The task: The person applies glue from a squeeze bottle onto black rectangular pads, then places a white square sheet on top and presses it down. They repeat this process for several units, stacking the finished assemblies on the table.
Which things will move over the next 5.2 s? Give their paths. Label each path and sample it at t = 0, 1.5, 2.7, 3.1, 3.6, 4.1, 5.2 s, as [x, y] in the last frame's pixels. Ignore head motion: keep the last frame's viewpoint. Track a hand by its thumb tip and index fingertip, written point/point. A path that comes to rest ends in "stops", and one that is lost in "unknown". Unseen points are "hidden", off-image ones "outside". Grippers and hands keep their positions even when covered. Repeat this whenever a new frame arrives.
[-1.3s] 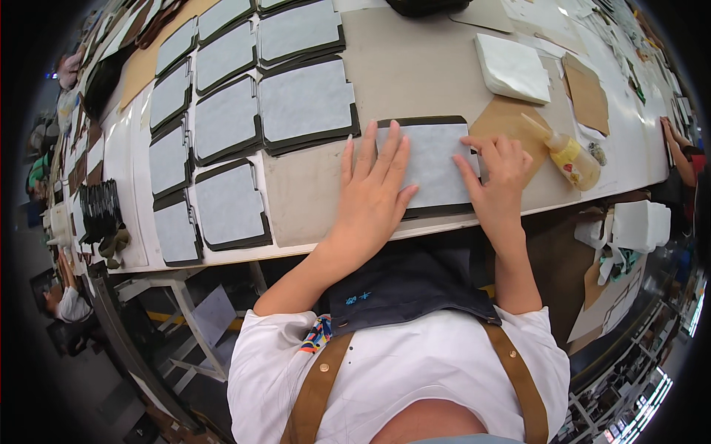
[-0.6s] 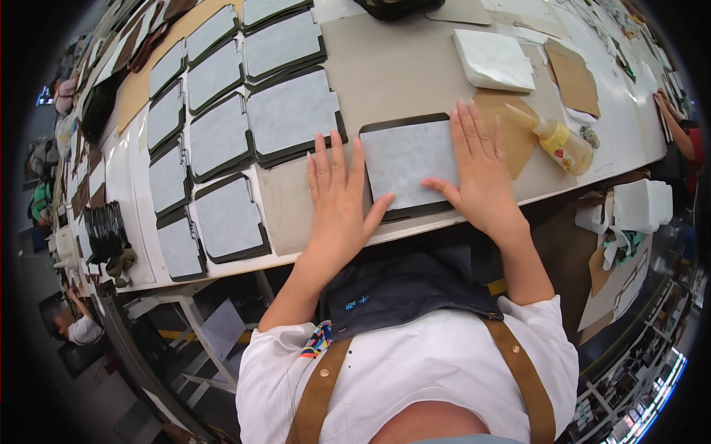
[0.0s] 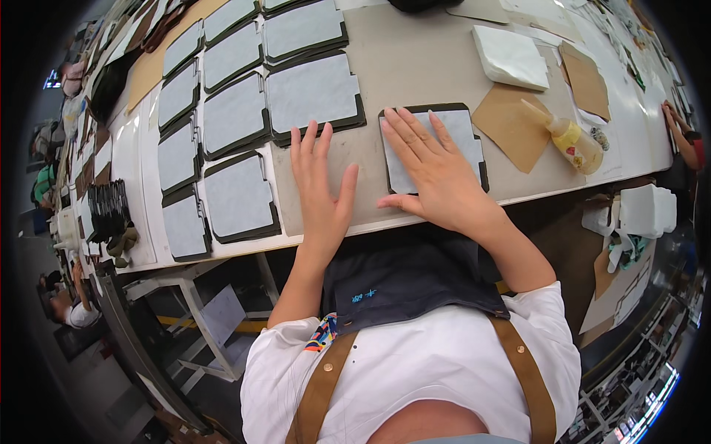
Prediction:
black pad with white sheet glued on: [432, 150] [431, 151] [431, 151] [431, 151] [433, 151] [428, 152] [306, 34]
left hand: [352, 168]/[330, 127] [369, 175]/[350, 145] [366, 193]/[368, 174] [374, 201]/[384, 186] [368, 193]/[375, 176] [371, 193]/[374, 174] [273, 34]/[266, 33]
right hand: [382, 205]/[392, 124] [477, 198]/[509, 176] [438, 183]/[441, 144] [424, 224]/[434, 179] [411, 125]/[402, 105] [408, 125]/[402, 110] [504, 148]/[514, 133]

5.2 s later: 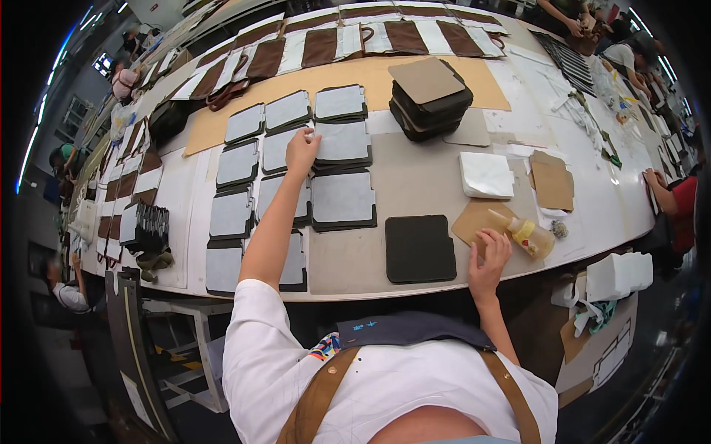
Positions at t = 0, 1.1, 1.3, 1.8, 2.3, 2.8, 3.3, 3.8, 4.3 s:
glue squeeze bottle with yellow band: [529, 236] [562, 232] [527, 237] [496, 246] [497, 245] [496, 245] [490, 248] [462, 249] [431, 244]
left hand: [317, 137]/[311, 133] [356, 184]/[353, 191] [352, 184]/[351, 191] [354, 184]/[354, 190] stops
right hand: [475, 246]/[481, 234] [576, 247]/[572, 230] [536, 247]/[547, 232] [498, 254]/[525, 238] [499, 253]/[524, 238] [497, 254]/[523, 240] [488, 257]/[517, 241] [456, 259]/[488, 237] [429, 257]/[458, 223]

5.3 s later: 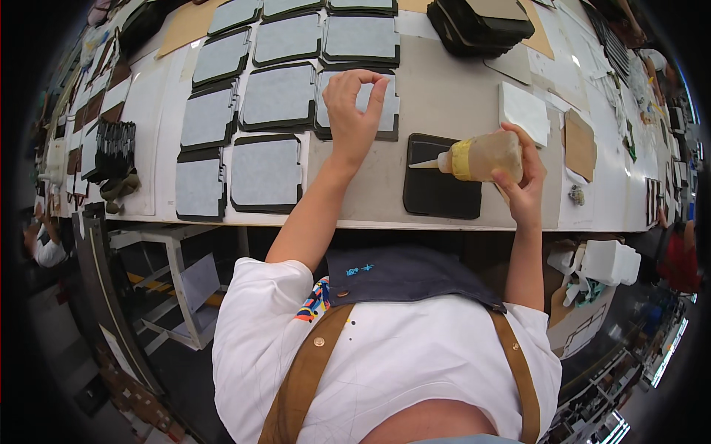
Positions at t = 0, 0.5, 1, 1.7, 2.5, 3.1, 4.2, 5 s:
glue squeeze bottle with yellow band: [481, 158] [490, 187] [548, 160] [541, 163] [544, 183] [540, 192] [521, 257] [490, 260]
right hand: [489, 173]/[506, 126] [511, 201]/[512, 147] [565, 166]/[569, 145] [548, 172]/[560, 141] [548, 198]/[564, 159] [546, 209]/[558, 165] [525, 274]/[549, 255] [471, 283]/[520, 260]

